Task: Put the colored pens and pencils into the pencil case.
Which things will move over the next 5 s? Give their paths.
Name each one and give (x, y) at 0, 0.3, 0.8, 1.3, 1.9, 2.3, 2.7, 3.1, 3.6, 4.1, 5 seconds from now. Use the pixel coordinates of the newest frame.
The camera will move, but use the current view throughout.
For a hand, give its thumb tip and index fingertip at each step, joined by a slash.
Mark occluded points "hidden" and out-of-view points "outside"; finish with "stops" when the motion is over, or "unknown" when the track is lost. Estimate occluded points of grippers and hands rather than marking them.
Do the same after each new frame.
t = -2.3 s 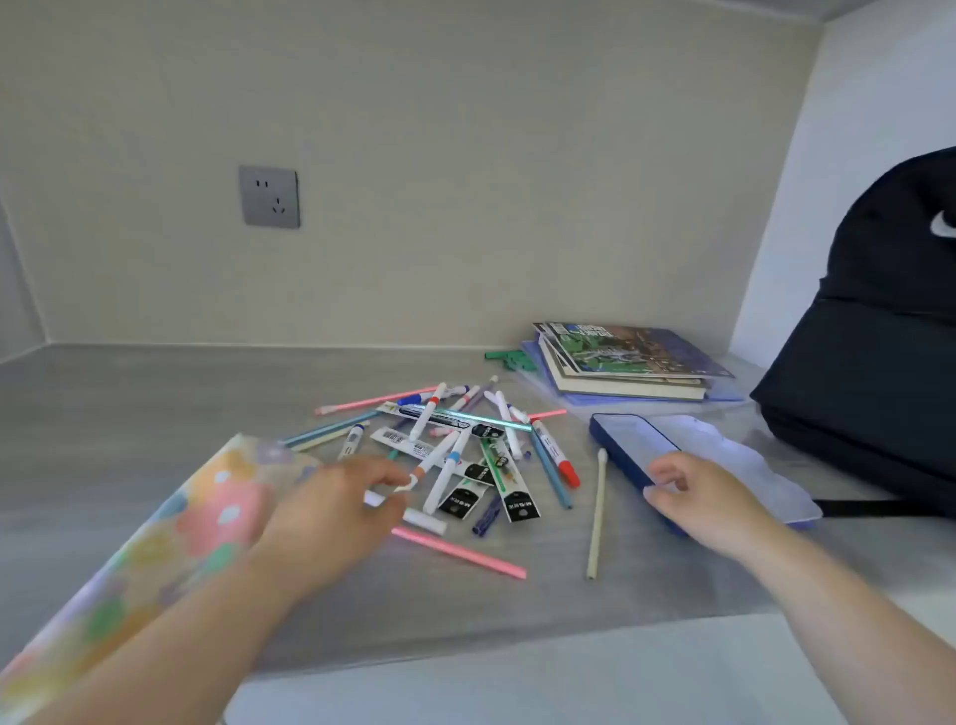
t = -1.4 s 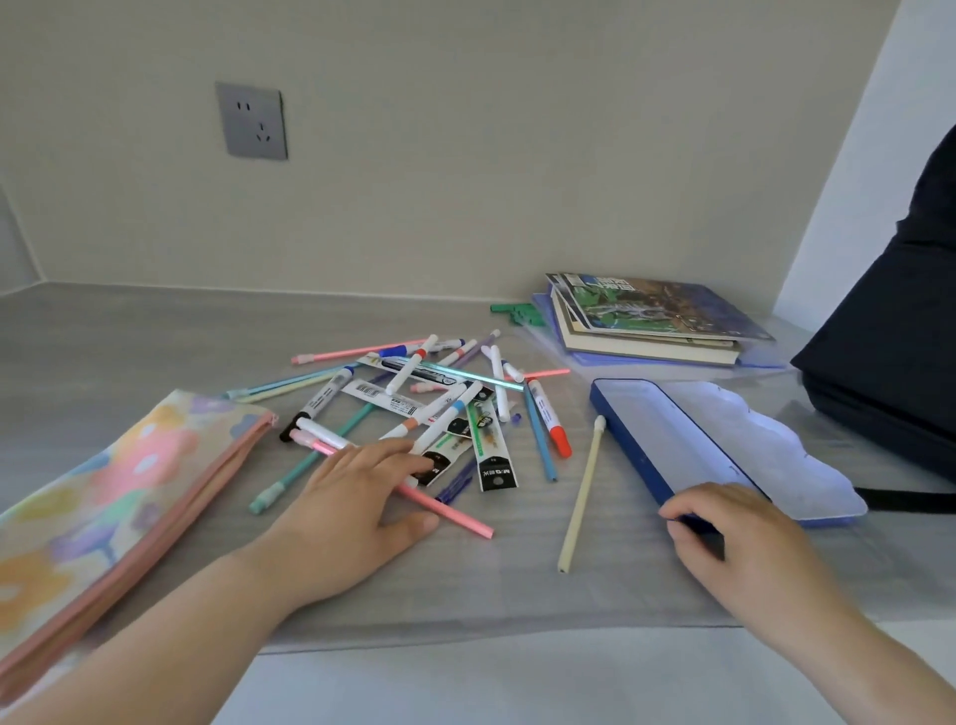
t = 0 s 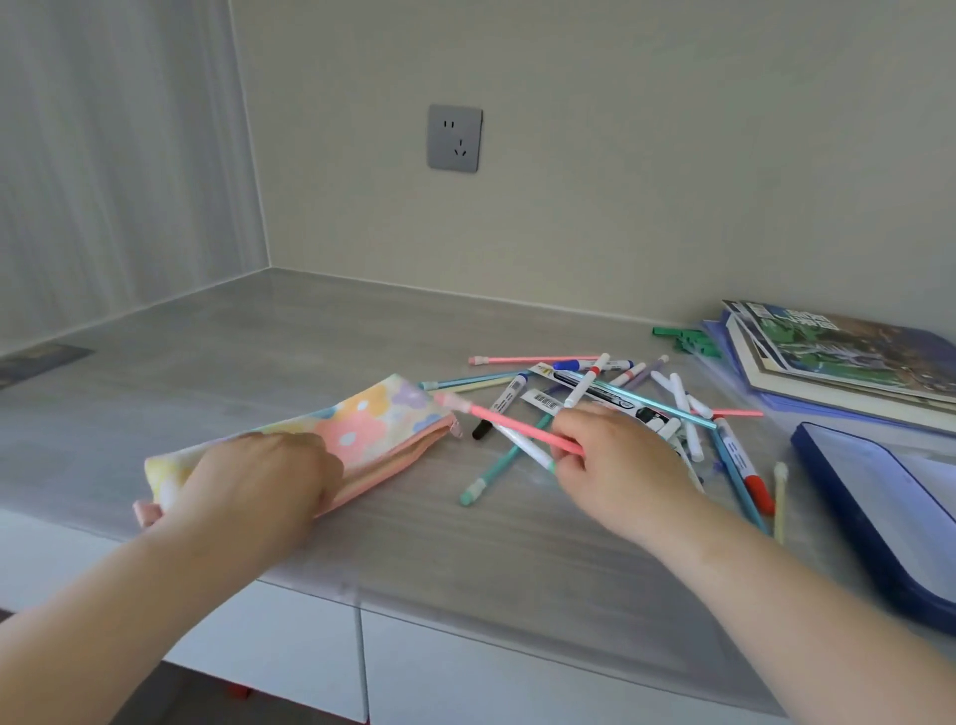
floral zip pencil pouch: (321, 445) (320, 456) (304, 432) (335, 399) (322, 394) (318, 392) (336, 388) (383, 393) (446, 434) (433, 459) (441, 465)
bunch of three pencils (pink, green, blue): (523, 428) (475, 457) (526, 288) (474, 343) (455, 349) (453, 352) (473, 284) (540, 228) (595, 221) (447, 373) (471, 397)
left hand: (305, 468)/(325, 491) (269, 432)/(295, 416) (272, 400)/(302, 332) (294, 343)/(317, 319) (286, 348)/(315, 312) (281, 338)/(309, 317) (285, 319)/(304, 289) (324, 312)/(340, 290) (391, 391)/(431, 348) (362, 401)/(408, 350) (363, 402)/(387, 388)
right hand: (561, 437)/(556, 460) (505, 456)/(473, 452) (505, 279)/(501, 292) (469, 347)/(473, 359) (449, 370)/(451, 370) (464, 363)/(465, 362) (474, 304)/(476, 300) (514, 212)/(497, 253) (576, 174)/(546, 216) (444, 377)/(448, 400) (424, 416)/(426, 418)

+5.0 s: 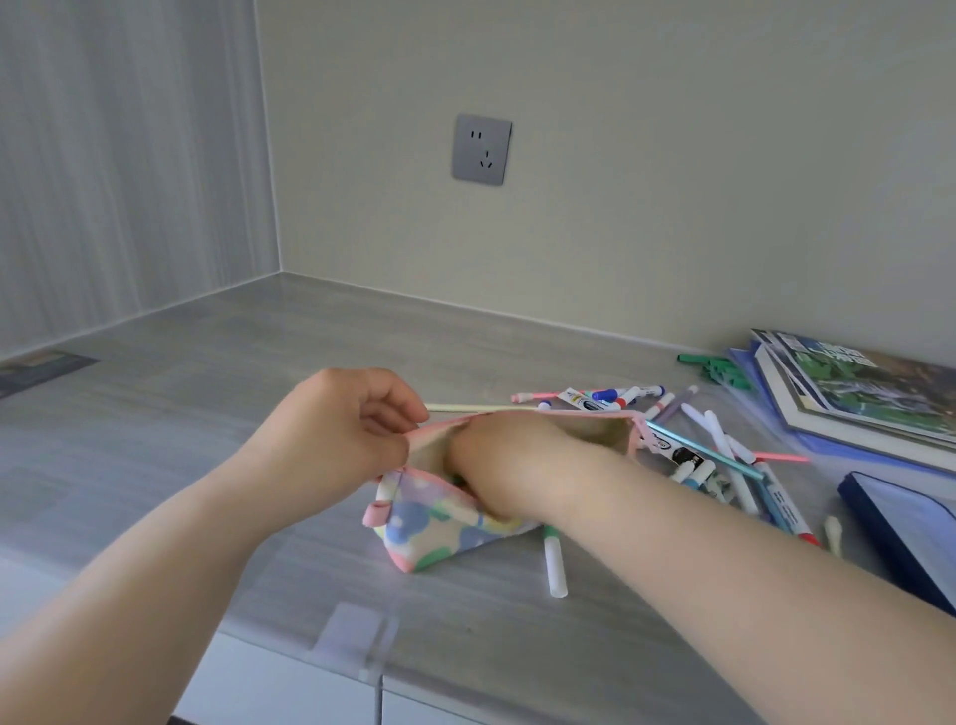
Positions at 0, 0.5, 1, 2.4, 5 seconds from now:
floral zip pencil pouch: (463, 501) (479, 471) (350, 384) (414, 387) hidden
bunch of five pastel pencils: (515, 404) (515, 404) (515, 404) (545, 380) (712, 415)
left hand: (393, 443)/(424, 434) (440, 426)/(448, 406) (295, 367)/(312, 323) (370, 371)/(372, 339) unknown
right hand: (455, 456)/(453, 455) (558, 369)/(525, 373) (551, 404)/(539, 404) (548, 389)/(541, 393) (686, 440)/(709, 435)

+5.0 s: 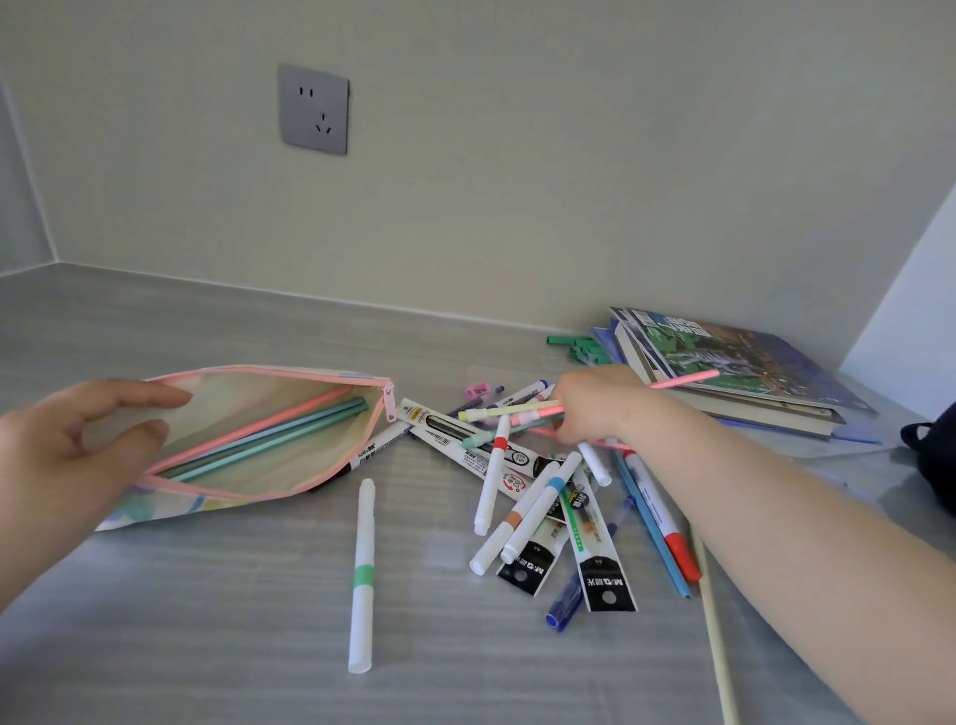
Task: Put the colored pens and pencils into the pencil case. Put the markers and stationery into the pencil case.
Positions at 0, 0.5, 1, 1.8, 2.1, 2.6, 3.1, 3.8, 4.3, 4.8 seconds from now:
floral zip pencil pouch: hidden hidden (268, 442) (268, 451) (269, 450) (261, 452) (235, 446) (200, 462) (179, 472) (186, 466)
bunch of five pastel pencils: (575, 404) (580, 363) (606, 300) (643, 453) (639, 462) (652, 338) (396, 202) (270, 432) (215, 449) (285, 458)
right hand: (555, 429)/(575, 423) (568, 367)/(571, 371) (607, 303)/(608, 312) (633, 489)/(655, 487) (624, 490)/(648, 487) (608, 300)/(619, 346) (339, 172)/(335, 215) (280, 450)/(266, 422) (246, 427)/(263, 452) (343, 427)/(329, 416)

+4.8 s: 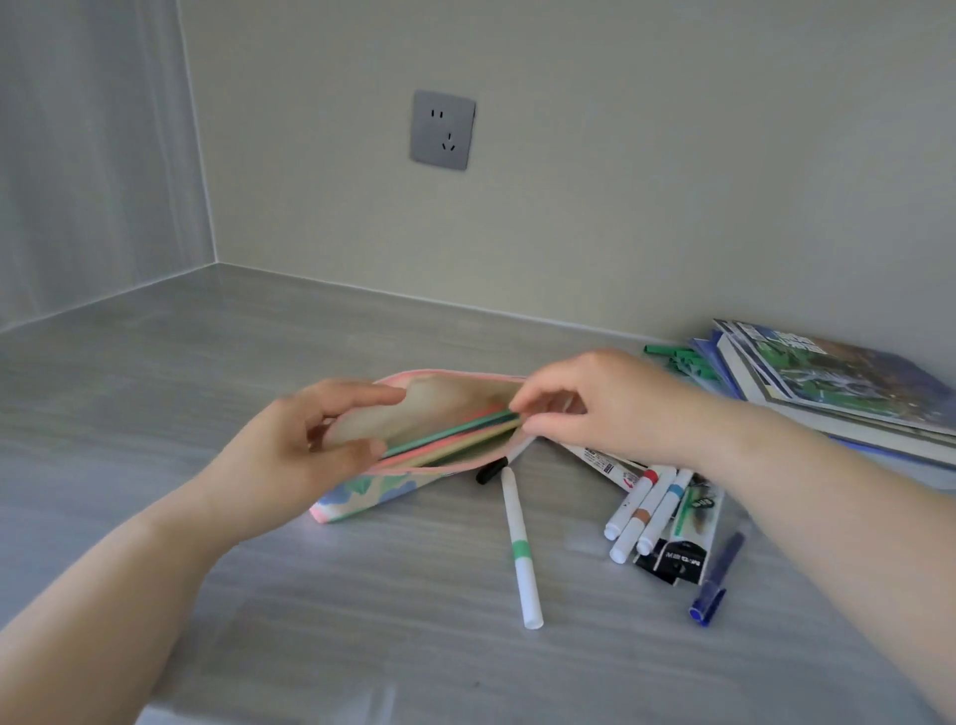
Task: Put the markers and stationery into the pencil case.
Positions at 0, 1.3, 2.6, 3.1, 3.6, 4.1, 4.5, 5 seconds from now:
floral zip pencil pouch: (426, 441) (463, 457) (456, 454) (447, 426) (477, 424) (462, 423) (481, 421) (468, 427)
pale yellow pencil: (869, 655) (869, 655) (721, 354) (421, 428) (479, 427) stops
purple pencil: (659, 415) (659, 415) (659, 415) (659, 415) (659, 415) (636, 412) (658, 410) (685, 289)
blue hard pencil box: hidden outside (907, 502) stops
left hand: (378, 458)/(416, 393) (413, 499)/(441, 427) (425, 491)/(437, 408) (439, 454)/(425, 346) (447, 454)/(456, 374) (420, 454)/(427, 357) (453, 451)/(457, 389) (430, 448)/(452, 375)
right hand: (513, 420)/(494, 410) outside (648, 350)/(667, 354) (467, 403)/(456, 409) (664, 416)/(639, 416) (634, 394)/(627, 402) (643, 392)/(660, 415) (616, 308)/(623, 302)

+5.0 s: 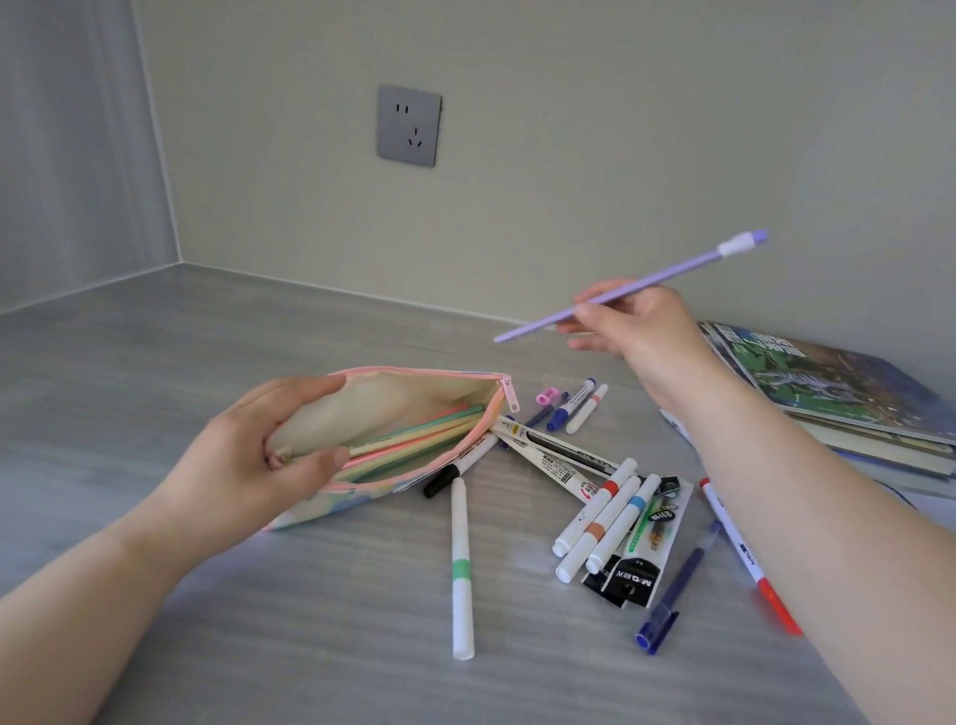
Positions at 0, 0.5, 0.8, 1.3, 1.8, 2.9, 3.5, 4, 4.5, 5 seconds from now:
floral zip pencil pouch: (385, 438) (358, 444) (352, 445) (365, 443) (400, 448) (386, 440) (382, 444) (383, 439) (371, 435) (368, 433)
purple pencil: (633, 287) (389, 432) (378, 445) (382, 453) (389, 449) (389, 449) (389, 449) (389, 449) hidden hidden
dark blue pen: (544, 413) (544, 413) (544, 413) (544, 413) (544, 413) (578, 346) (662, 609) (695, 457) (378, 436) (379, 437)
dark blue pen with clip: (680, 586) (680, 586) (680, 586) (680, 586) (680, 586) (680, 586) (686, 612) (731, 458) (393, 431) (391, 447)
left hand: (343, 462)/(366, 381) (341, 474)/(374, 397) (342, 478)/(352, 381) (346, 483)/(362, 396) (367, 531)/(398, 385) (348, 508)/(365, 383) (356, 512)/(330, 378) (346, 513)/(336, 371) (349, 509)/(342, 363) (344, 514)/(351, 371)
right hand: (570, 308)/(574, 301) (451, 400)/(441, 412) (406, 425)/(387, 404) (420, 436)/(406, 446) (617, 466)/(598, 461) (603, 343)/(590, 335) (698, 561)/(644, 556) (658, 476)/(639, 468) (416, 414)/(403, 418) (436, 420)/(419, 411)

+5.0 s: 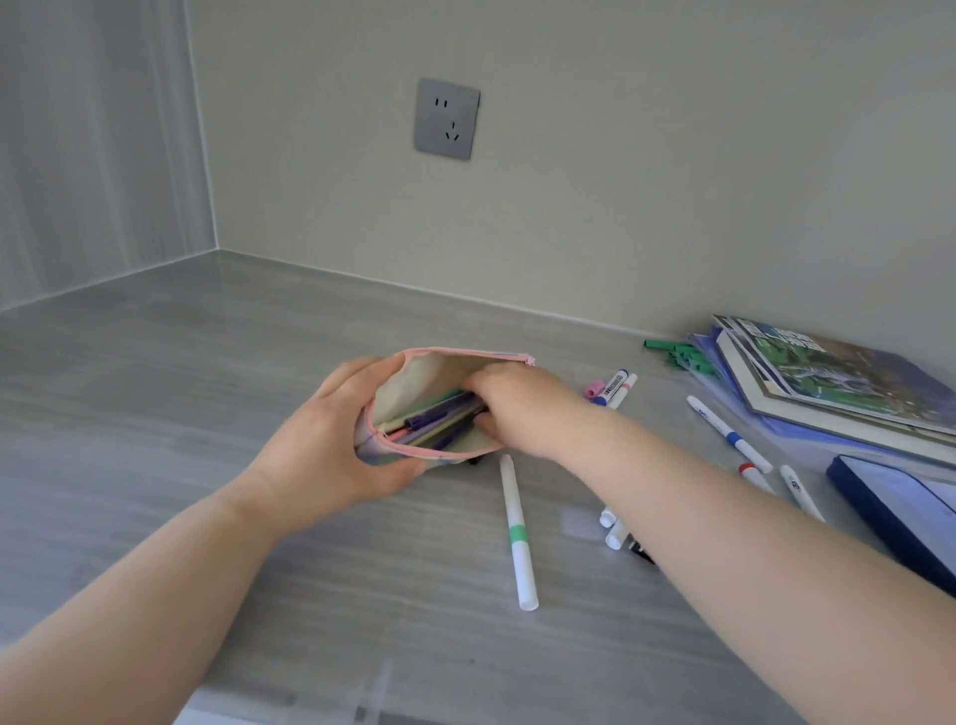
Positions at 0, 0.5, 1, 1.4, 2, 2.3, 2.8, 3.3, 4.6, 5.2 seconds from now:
floral zip pencil pouch: (441, 407) (479, 427) (482, 429) (468, 427) (421, 427) (427, 419) (441, 418) (453, 422) (416, 420) (405, 423)
green and black pen refill packs: (682, 525) (678, 525) (666, 527) (746, 421) (440, 377) (419, 415) (460, 435) (460, 435) (460, 435) hidden
white and black pen refill packs: (632, 455) (632, 455) (632, 455) (632, 455) (632, 455) (632, 455) (632, 455) (633, 460) (499, 313) (439, 404)
left hand: (428, 476)/(418, 351) (450, 449)/(471, 416) (447, 437)/(462, 414) (401, 456)/(460, 405) (366, 448)/(430, 389) (379, 441)/(425, 382) (383, 447)/(419, 382) (394, 445)/(434, 385) (379, 444)/(407, 361) (373, 438)/(397, 351)
right hand: (486, 401)/(467, 393) (688, 517)/(640, 492) (665, 507)/(638, 496) (716, 402)/(708, 386) (457, 376)/(437, 354) (439, 389)/(420, 369) (572, 407)/(557, 387) (613, 461)/(603, 443) (464, 319)/(459, 332) (427, 421)/(411, 360)

